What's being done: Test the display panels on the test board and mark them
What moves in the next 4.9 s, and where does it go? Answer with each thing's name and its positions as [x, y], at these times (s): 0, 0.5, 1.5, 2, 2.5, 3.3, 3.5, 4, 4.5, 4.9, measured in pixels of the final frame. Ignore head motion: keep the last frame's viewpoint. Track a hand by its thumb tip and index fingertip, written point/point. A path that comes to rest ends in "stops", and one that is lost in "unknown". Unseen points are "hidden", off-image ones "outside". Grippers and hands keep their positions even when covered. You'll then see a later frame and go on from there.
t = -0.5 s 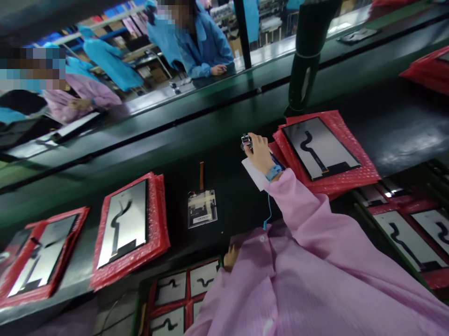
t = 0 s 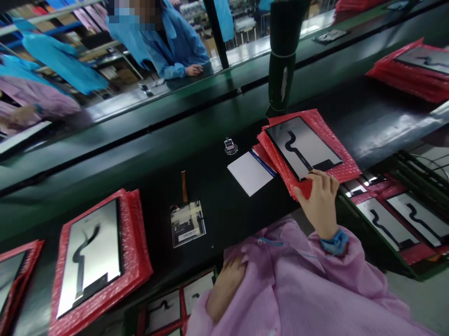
display panel with black flex cable: [303, 147] [302, 154] [229, 194] [227, 195] stops
red bubble wrap sleeve: [308, 154] [307, 160] [232, 198] stops
orange test board ribbon cable: [184, 187] [184, 187] [184, 187] [184, 187] [184, 187] [172, 177] [176, 176] [187, 184] [203, 191] hidden
left hand: [244, 273]/[257, 265] [291, 178]/[291, 177] [216, 223]/[217, 216] [219, 225]/[206, 214] [192, 186]/[182, 181] [170, 176]/[178, 180] [173, 177]/[181, 177] [179, 181]/[189, 184] [199, 191]/[203, 195] [203, 196]/[204, 202]
right hand: [297, 187]/[299, 175] [306, 191]/[297, 192] [250, 200]/[250, 192] [252, 202]/[252, 194] [213, 197]/[209, 182] [217, 199]/[212, 183] [217, 199]/[212, 183] [213, 200]/[204, 176] [204, 192]/[212, 199] [206, 193]/[212, 198]

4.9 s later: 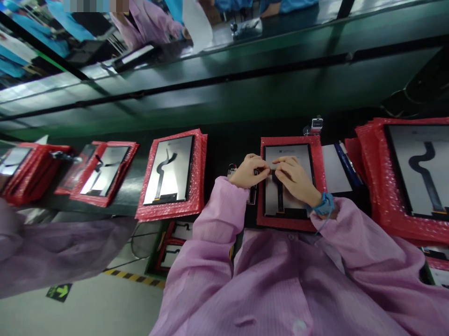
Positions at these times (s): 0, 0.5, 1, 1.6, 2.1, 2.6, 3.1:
left hand: [269, 171]/[266, 177] [270, 171]/[267, 177] [271, 172]/[267, 176] [270, 172]/[269, 173] [246, 198]/[241, 188] [257, 205]/[254, 190] [259, 210]/[260, 195]
right hand: [276, 170]/[278, 178] [275, 171]/[276, 179] [275, 172]/[275, 179] [274, 172]/[273, 178] [282, 165]/[279, 161] [283, 165]/[281, 162] [308, 184]/[307, 178]

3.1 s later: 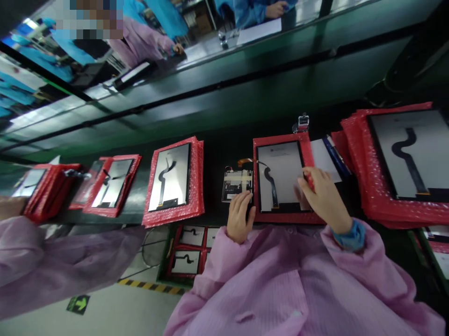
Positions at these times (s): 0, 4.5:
display panel with black flex cable: [282, 177] [259, 168]
left hand: [255, 207]/[255, 193] [229, 177]/[241, 169]
right hand: [298, 178]/[298, 172] [245, 113]/[249, 123]

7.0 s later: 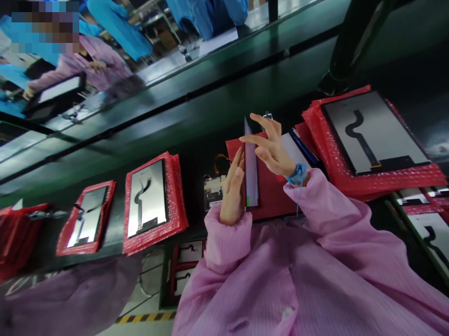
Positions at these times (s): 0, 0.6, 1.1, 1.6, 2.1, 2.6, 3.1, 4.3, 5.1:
display panel with black flex cable: [250, 166] [244, 169] [244, 171] [279, 167] [261, 172] [257, 176] [257, 176] [257, 176] [260, 171]
red bubble wrap sleeve: [267, 185] [267, 185] [267, 185] [267, 185] [267, 185] [267, 185] [267, 185] [267, 185] [259, 174]
left hand: [237, 169]/[242, 153] [227, 202]/[230, 192] [228, 203]/[232, 191] [244, 207]/[242, 192] [241, 207]/[240, 191] [225, 167]/[229, 167] [236, 171]/[238, 173] [185, 175]/[186, 165] [261, 205]/[244, 184]
right hand: [256, 150]/[238, 141] [254, 150]/[239, 140] [253, 150]/[240, 140] [291, 157]/[300, 141] [276, 164]/[276, 154] [232, 173]/[235, 176] [236, 173]/[239, 176] [241, 150]/[245, 160] [272, 125]/[268, 126]

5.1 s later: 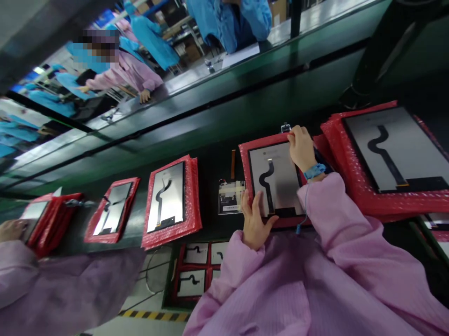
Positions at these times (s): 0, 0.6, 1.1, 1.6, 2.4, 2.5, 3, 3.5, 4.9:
display panel with black flex cable: [276, 181] [269, 183] [166, 191] [166, 197] stops
red bubble wrap sleeve: [276, 184] [269, 183] [168, 197] [169, 201] stops
display panel on red bubble wrap: [394, 150] [394, 150] [394, 150] [394, 150] [394, 150] [394, 150] [379, 168] [306, 185] [279, 180]
left hand: [274, 214]/[259, 192] [255, 209]/[246, 199] [149, 206]/[145, 211] [145, 221]/[149, 225] [176, 225]/[152, 222] [197, 226]/[177, 221] [370, 181]/[356, 179] [295, 202]/[286, 189] [268, 208]/[267, 196]
right hand: [289, 136]/[286, 137] [295, 126]/[298, 133] [271, 152]/[270, 153] [280, 138]/[284, 121] [328, 183]/[338, 163] [350, 191]/[358, 178] [353, 208]/[347, 208] [347, 200]/[350, 182] [323, 166]/[322, 162]

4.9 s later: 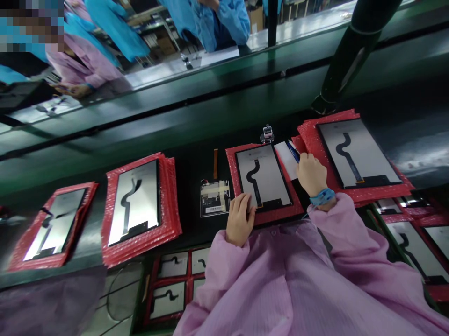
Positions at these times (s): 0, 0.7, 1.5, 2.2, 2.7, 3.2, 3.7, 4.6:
blue marker pen: [294, 152] [284, 203] [278, 193] [356, 178] [412, 168] [429, 184] [301, 199] [288, 149]
blue pen cap: hidden [269, 221] [245, 205] [244, 206] [243, 207] [235, 213] [269, 222] hidden
left hand: [253, 205]/[251, 194] [273, 221]/[273, 227] [245, 207]/[245, 206] [246, 207]/[245, 206] [246, 208]/[243, 207] [239, 214]/[240, 209] [269, 224]/[275, 223] [219, 172]/[211, 167]
right hand: [301, 163]/[300, 160] [266, 211]/[270, 220] [266, 190]/[276, 200] unknown

